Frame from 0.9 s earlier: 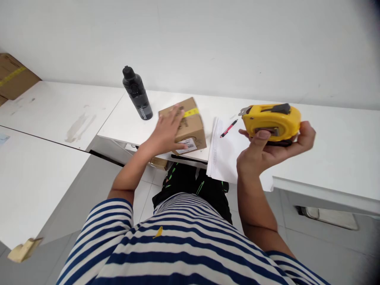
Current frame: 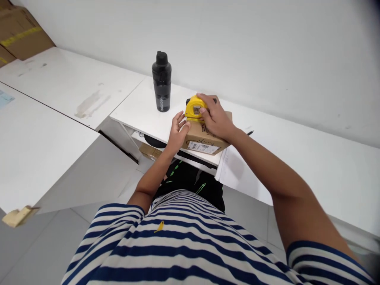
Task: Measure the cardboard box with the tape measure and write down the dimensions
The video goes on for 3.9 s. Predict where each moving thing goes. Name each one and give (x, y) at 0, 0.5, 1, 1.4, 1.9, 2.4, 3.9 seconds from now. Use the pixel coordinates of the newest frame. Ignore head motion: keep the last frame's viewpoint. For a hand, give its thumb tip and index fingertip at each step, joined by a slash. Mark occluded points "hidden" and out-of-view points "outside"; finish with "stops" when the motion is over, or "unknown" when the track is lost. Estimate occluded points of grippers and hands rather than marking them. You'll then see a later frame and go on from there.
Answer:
yellow tape measure: (196, 109) (199, 109) (203, 113) (204, 114) (213, 122) (251, 146) (252, 148)
left hand: (190, 120)/(184, 111) (188, 119)/(188, 110) (188, 119)/(188, 111) (188, 122)/(191, 115) stops
right hand: (200, 110)/(196, 95) (193, 119)/(195, 99) (197, 120)/(197, 104) (201, 121)/(200, 105) (211, 126)/(211, 112) (249, 152)/(257, 136) (244, 154)/(259, 140)

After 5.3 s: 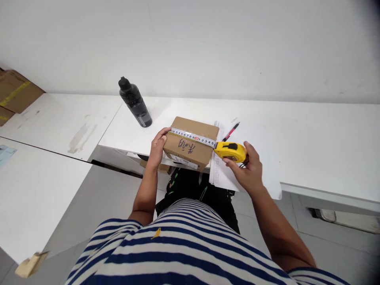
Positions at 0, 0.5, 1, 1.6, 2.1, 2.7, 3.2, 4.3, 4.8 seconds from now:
yellow tape measure: (231, 151) (214, 137) (185, 127) (218, 173) (230, 168) (226, 163) stops
small cardboard box with yellow tape: (191, 143) (188, 144) (190, 149) (190, 136) stops
red and black pen: (231, 131) (231, 131) (231, 131) (231, 131) (228, 133) (240, 133) (240, 134) (241, 135) hidden
left hand: (165, 135)/(169, 130) (166, 135)/(171, 129) (168, 136)/(171, 127) (214, 185)/(214, 154) (239, 180)/(237, 166) (234, 174)/(230, 163) (235, 174)/(232, 164) stops
right hand: (223, 160)/(240, 141) (212, 143)/(210, 127) (181, 134)/(179, 116) (222, 190)/(230, 157) (236, 129)/(232, 125) (226, 126)/(225, 137) (223, 130)/(230, 139) (225, 130)/(229, 139) unknown

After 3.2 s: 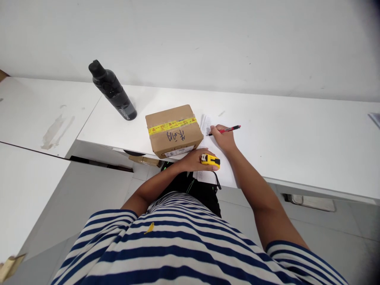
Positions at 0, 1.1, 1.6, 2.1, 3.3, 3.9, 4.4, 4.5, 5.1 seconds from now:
yellow tape measure: (210, 161) (210, 160) (210, 160) (210, 159) (192, 162) (209, 113) (240, 152) (228, 165) (178, 146)
red and black pen: (224, 131) (225, 132) hidden hidden (211, 142) stops
left hand: (218, 171)/(215, 160) (218, 169)/(216, 159) (219, 169)/(216, 159) (218, 169)/(216, 159) (178, 167)/(169, 166) (158, 131)/(147, 141) (144, 107)/(138, 117) (153, 94)/(146, 101) (176, 108)/(171, 111)

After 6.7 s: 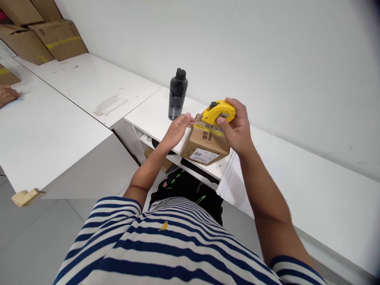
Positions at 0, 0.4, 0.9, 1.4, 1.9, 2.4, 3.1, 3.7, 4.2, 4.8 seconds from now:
yellow tape measure: (218, 113) (246, 121) (247, 136) (272, 194) (233, 172) (232, 178) (231, 181) stops
red and black pen: (260, 159) (260, 159) (260, 159) (260, 159) (260, 159) (277, 163) (270, 158) stops
left hand: (190, 112)/(194, 122) (203, 104)/(190, 118) (198, 122)/(186, 129) (234, 202)/(231, 187) (241, 181)/(234, 173) (234, 186)/(233, 177) (235, 190)/(232, 180) stops
right hand: (218, 119)/(222, 97) (245, 132)/(250, 108) (243, 140)/(244, 126) (262, 199)/(291, 187) (261, 165)/(259, 153) (255, 148)/(249, 151) (245, 150)/(245, 161) (246, 151)/(245, 161) stops

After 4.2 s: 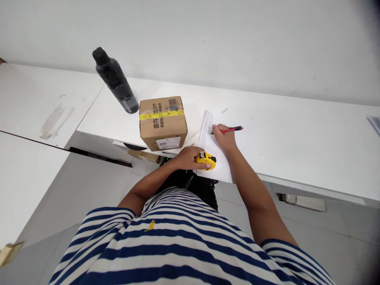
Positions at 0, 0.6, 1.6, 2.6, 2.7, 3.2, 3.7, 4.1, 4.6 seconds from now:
yellow tape measure: (205, 161) (206, 161) (197, 174) (200, 108) (198, 106) (201, 128) (163, 142) stops
red and black pen: (228, 130) (229, 129) (206, 141) stops
left hand: (210, 168)/(205, 161) (210, 168)/(205, 161) (200, 189)/(202, 158) (144, 114)/(137, 128) (148, 116)/(141, 128) (138, 103)/(131, 114) (167, 94)/(159, 97) (168, 97)/(163, 106) (167, 97)/(160, 106)

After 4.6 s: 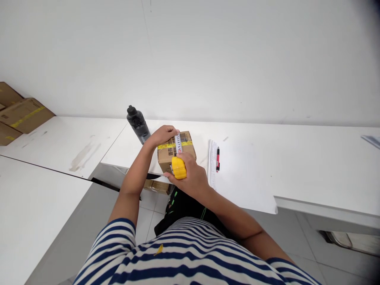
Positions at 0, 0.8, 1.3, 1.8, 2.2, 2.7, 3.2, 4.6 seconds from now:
yellow tape measure: (179, 167) (176, 167) (181, 164) (192, 153) (171, 137) (164, 144) (165, 145) (213, 146)
small cardboard box with yellow tape: (176, 150) (176, 150) (176, 150) (165, 152) (176, 161) (178, 163) (179, 164) (179, 157)
left hand: (180, 131)/(174, 138) (174, 133)/(174, 135) (173, 131)/(172, 137) (168, 169)/(156, 139) (170, 179)/(160, 158) (166, 162)/(156, 151) (167, 162)/(155, 151) (167, 162)/(162, 150)
right hand: (165, 174)/(173, 156) (160, 175)/(170, 156) (173, 171)/(181, 153) (188, 159)/(201, 147) (165, 142)/(171, 133) (159, 153)/(163, 140) (161, 153)/(168, 143) (208, 155)/(215, 144)

